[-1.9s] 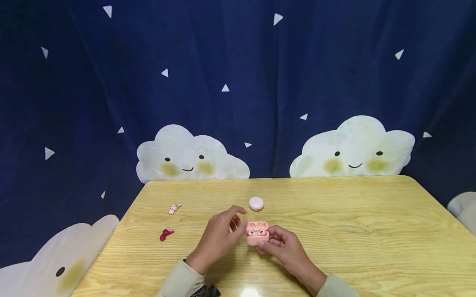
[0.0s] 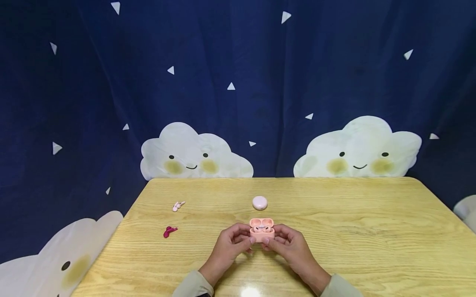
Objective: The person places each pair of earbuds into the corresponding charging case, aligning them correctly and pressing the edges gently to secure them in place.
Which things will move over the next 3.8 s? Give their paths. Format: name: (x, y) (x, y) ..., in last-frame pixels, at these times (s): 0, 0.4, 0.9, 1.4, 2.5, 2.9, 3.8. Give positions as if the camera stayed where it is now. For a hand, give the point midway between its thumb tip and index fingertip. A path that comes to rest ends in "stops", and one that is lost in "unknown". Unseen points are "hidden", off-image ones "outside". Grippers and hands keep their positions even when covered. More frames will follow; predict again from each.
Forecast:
left hand: (256, 235) (255, 234) (254, 231) (253, 226) stops

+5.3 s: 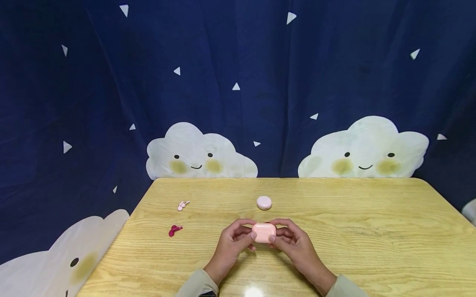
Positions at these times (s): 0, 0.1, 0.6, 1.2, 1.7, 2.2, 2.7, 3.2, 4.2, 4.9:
peach-pink rectangular charging case: (264, 233) (264, 233) (265, 236) (267, 244) (267, 250) (267, 255) stops
left hand: (257, 229) (257, 229) (259, 233) (261, 244) (261, 248) (261, 255) (262, 256) (263, 257) (263, 257) (261, 250)
right hand: (273, 230) (272, 232) (273, 234) (275, 244) (275, 251) stops

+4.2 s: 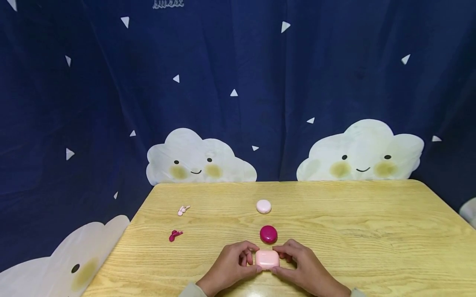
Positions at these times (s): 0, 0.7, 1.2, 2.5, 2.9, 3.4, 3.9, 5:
round magenta charging case: (269, 234) (269, 234) (269, 234) (268, 234) (266, 232) (265, 230) (265, 223) (265, 222)
left hand: (262, 260) (261, 253) (257, 245) (260, 228) (260, 230) (260, 228) (261, 221) (263, 222)
right hand: (274, 259) (274, 256) (278, 245) (276, 232) (274, 232) (272, 229) (271, 221) (272, 221)

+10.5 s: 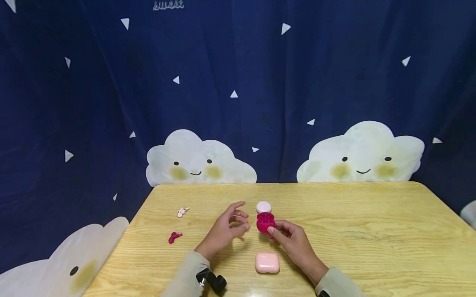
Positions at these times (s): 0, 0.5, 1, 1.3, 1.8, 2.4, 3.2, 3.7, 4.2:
magenta earbud: (172, 239) (172, 239) (172, 239) (172, 239) (172, 239) (173, 236) (173, 235) (174, 231) (176, 222)
left hand: (249, 213) (217, 208) (186, 218) (174, 229) (173, 238) (171, 242) (171, 241) (171, 236) (175, 226)

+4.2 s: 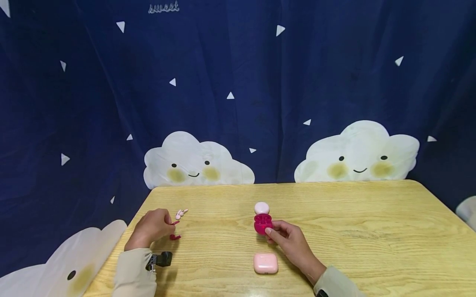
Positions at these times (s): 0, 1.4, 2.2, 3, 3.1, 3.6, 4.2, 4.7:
magenta earbud: (173, 224) (186, 211) (201, 211) (235, 206) (239, 206) (250, 212) (252, 215) (256, 217)
left hand: (173, 228) (187, 213) (201, 212) (235, 207) (239, 208) (252, 213) (256, 216) (258, 218)

